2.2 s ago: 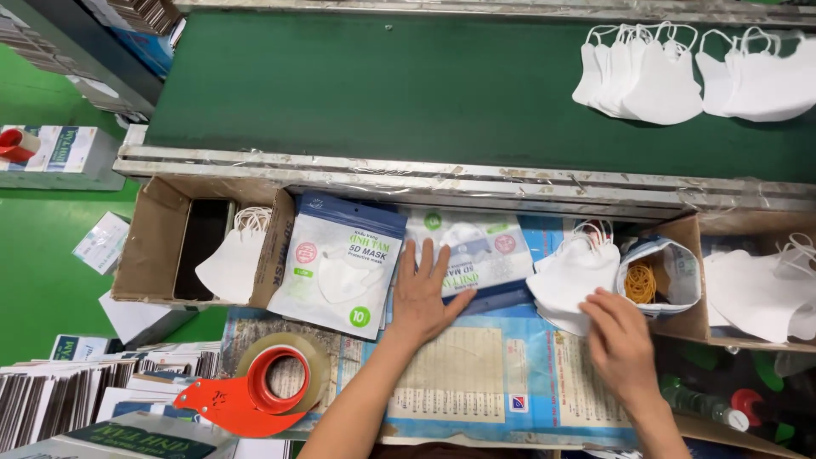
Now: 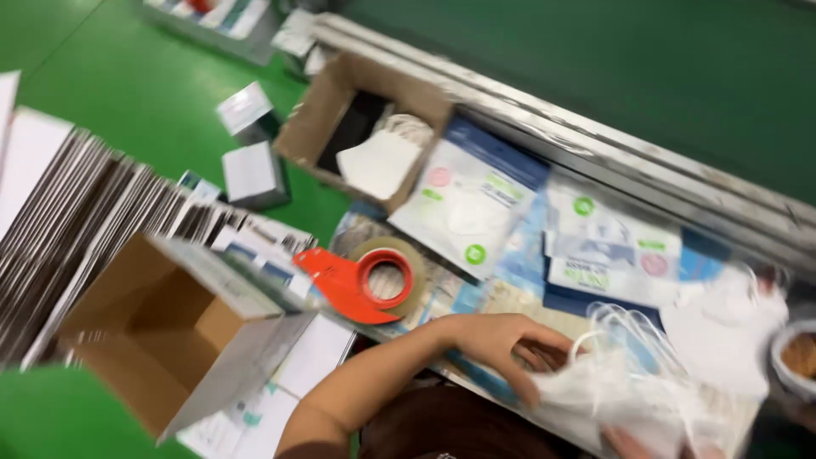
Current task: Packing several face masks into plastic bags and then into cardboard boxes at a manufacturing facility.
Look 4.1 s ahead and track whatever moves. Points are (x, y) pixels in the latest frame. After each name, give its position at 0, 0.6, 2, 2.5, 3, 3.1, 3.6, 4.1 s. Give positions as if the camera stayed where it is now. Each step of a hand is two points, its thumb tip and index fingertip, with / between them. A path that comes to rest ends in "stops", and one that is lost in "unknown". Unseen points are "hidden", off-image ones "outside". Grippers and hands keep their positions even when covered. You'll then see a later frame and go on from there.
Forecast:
bunch of white face masks: (625, 395) (591, 392) hidden hidden hidden hidden hidden hidden
white and blue plastic mask bag: (612, 249) (612, 249) (545, 246) (564, 343) (615, 434) (617, 421) (601, 386) (572, 370)
left hand: (536, 380)/(577, 364) (538, 381)/(558, 372) (603, 306)/(599, 300) (630, 406)/(642, 382) (626, 437)/(634, 391) (606, 417)/(610, 385) (613, 367)/(609, 360) (592, 335)/(588, 333)

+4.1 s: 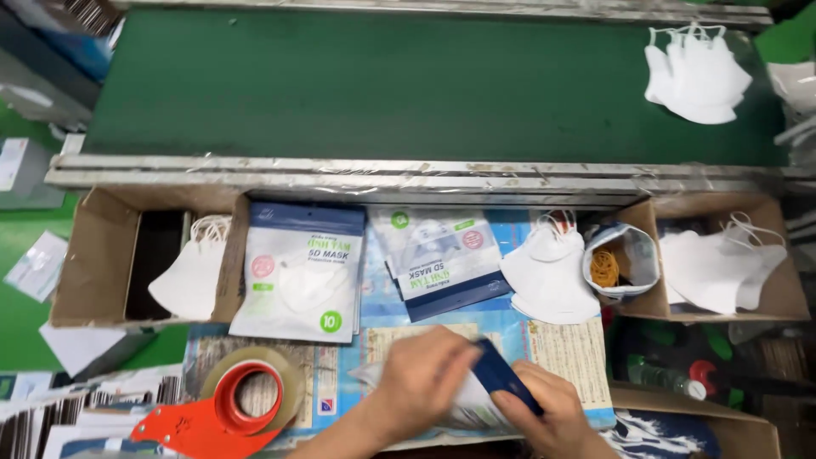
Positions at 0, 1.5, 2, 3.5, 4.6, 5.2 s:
bunch of white face masks: (695, 79) (695, 79) (695, 79) (435, 344) (480, 406) (576, 257)
white and blue plastic mask bag: (459, 389) (292, 264) stops
left hand: (463, 349)/(461, 347) (443, 329)/(415, 271) (396, 296)/(364, 265) (435, 366)/(426, 316) (449, 409)/(466, 374) (452, 295)/(458, 276)
right hand: (505, 396)/(505, 382) (442, 136)/(474, 90) (447, 140)/(475, 95) (442, 379)/(453, 314) (464, 387)/(460, 343) (542, 273)/(538, 256)

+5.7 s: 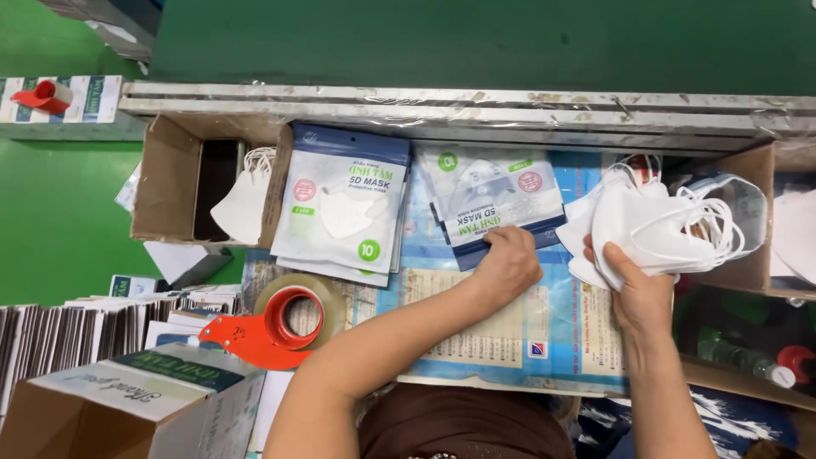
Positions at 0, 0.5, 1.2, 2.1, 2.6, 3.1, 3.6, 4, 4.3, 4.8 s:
bunch of white face masks: (657, 232) (648, 239) (619, 283) hidden hidden hidden hidden hidden hidden hidden
white and blue plastic mask bag: (495, 204) (506, 196) (529, 212) (564, 351) (570, 379) (364, 253) (346, 218) hidden hidden hidden
stack of filled mask bags: (342, 210) (342, 210) (342, 210) (342, 210) (342, 210) (347, 223) (352, 234) (471, 256) (494, 342) (510, 313)
left hand: (517, 255)/(507, 240) (514, 228)/(512, 224) (534, 284)/(535, 263) (570, 341)/(572, 312) (572, 354)/(558, 346) (357, 207)/(313, 172) (343, 214)/(314, 193) (376, 339)/(346, 227) (457, 406)/(428, 285) (487, 365)/(455, 303)
right hand: (606, 246)/(617, 219) (594, 256)/(603, 226) (550, 286)/(550, 269) (572, 337)/(570, 325) (593, 377)/(600, 372) (444, 209)/(436, 224) (369, 222)/(379, 210) (497, 325)/(502, 304) (520, 372)/(544, 317) (512, 351)/(520, 331)

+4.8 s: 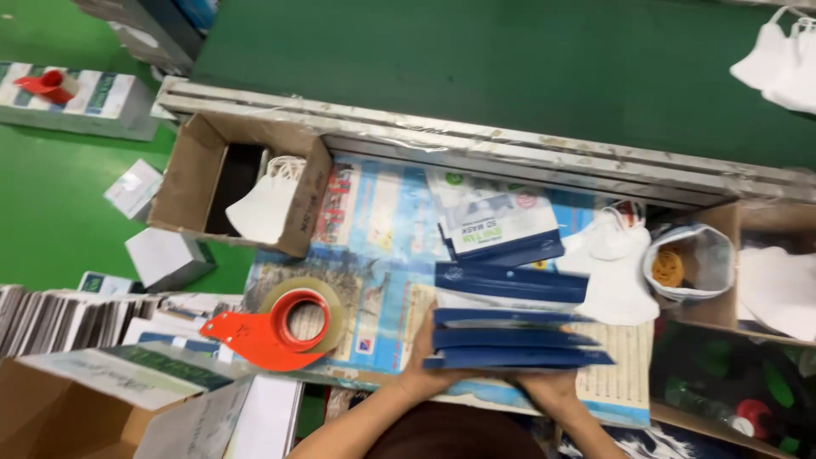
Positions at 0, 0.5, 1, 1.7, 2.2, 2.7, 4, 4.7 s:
bunch of white face masks: (778, 66) hidden hidden hidden (682, 33) (550, 71) (489, 365) (615, 299)
stack of filled mask bags: (513, 325) (443, 349) outside (180, 426) hidden hidden (142, 431) hidden
left hand: (491, 370)/(464, 309) (389, 359)/(414, 324) outside (213, 353)/(220, 346) unknown
right hand: (507, 368)/(516, 350) (492, 361)/(484, 333) (470, 366)/(466, 356) (463, 384)/(462, 371) (607, 56)/outside (565, 120)/(557, 72) (489, 371)/(493, 343) (559, 308)/(543, 299)

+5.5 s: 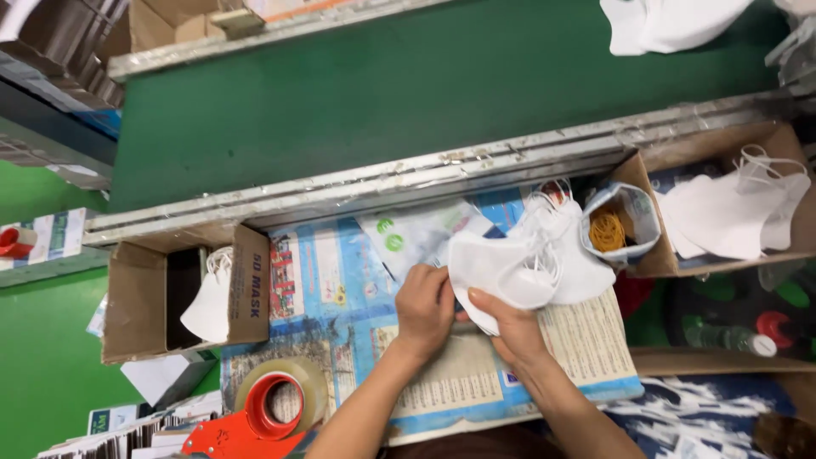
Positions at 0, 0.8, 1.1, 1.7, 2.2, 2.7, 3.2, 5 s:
bunch of white face masks: (501, 274) (500, 342) hidden hidden hidden hidden hidden hidden
white and blue plastic mask bag: (433, 252) (447, 291) (444, 332) (497, 362) (474, 375) (468, 385) (496, 375) (321, 294)
left hand: (451, 285)/(453, 275) (484, 338)/(468, 318) (513, 377)/(501, 346) (524, 367)/(514, 321) (509, 362)/(503, 353) (507, 381)/(487, 366) (510, 367)/(489, 362) (475, 328)/(433, 273)
right hand: (476, 299)/(477, 274) (470, 347)/(469, 306) (492, 352)/(482, 326) (519, 368)/(516, 348) (528, 369)/(524, 348) (513, 379)/(513, 352) (556, 366)/(558, 362) (414, 173)/(413, 110)

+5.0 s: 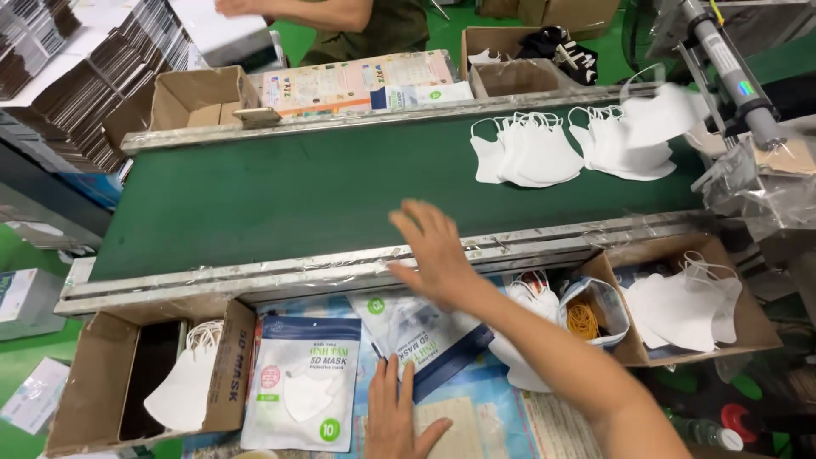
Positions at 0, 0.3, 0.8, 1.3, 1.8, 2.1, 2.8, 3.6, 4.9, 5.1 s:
bunch of white face masks: (527, 153) (529, 159) (405, 328) (441, 413) outside outside (542, 392) (484, 372) hidden hidden
white and blue plastic mask bag: (421, 338) (421, 338) (421, 338) (421, 338) (421, 338) (421, 338) (429, 334) (416, 342) (484, 448) outside
left hand: (447, 422)/(407, 362) (421, 405)/(376, 368) unknown
right hand: (396, 266)/(399, 214) (487, 183)/(526, 130) (462, 326)/(450, 294) (485, 451)/(486, 418) outside/(488, 433) outside/(474, 441) (507, 412)/(500, 396) (458, 387)/(454, 362) (505, 457)/(493, 447) outside/(485, 456)

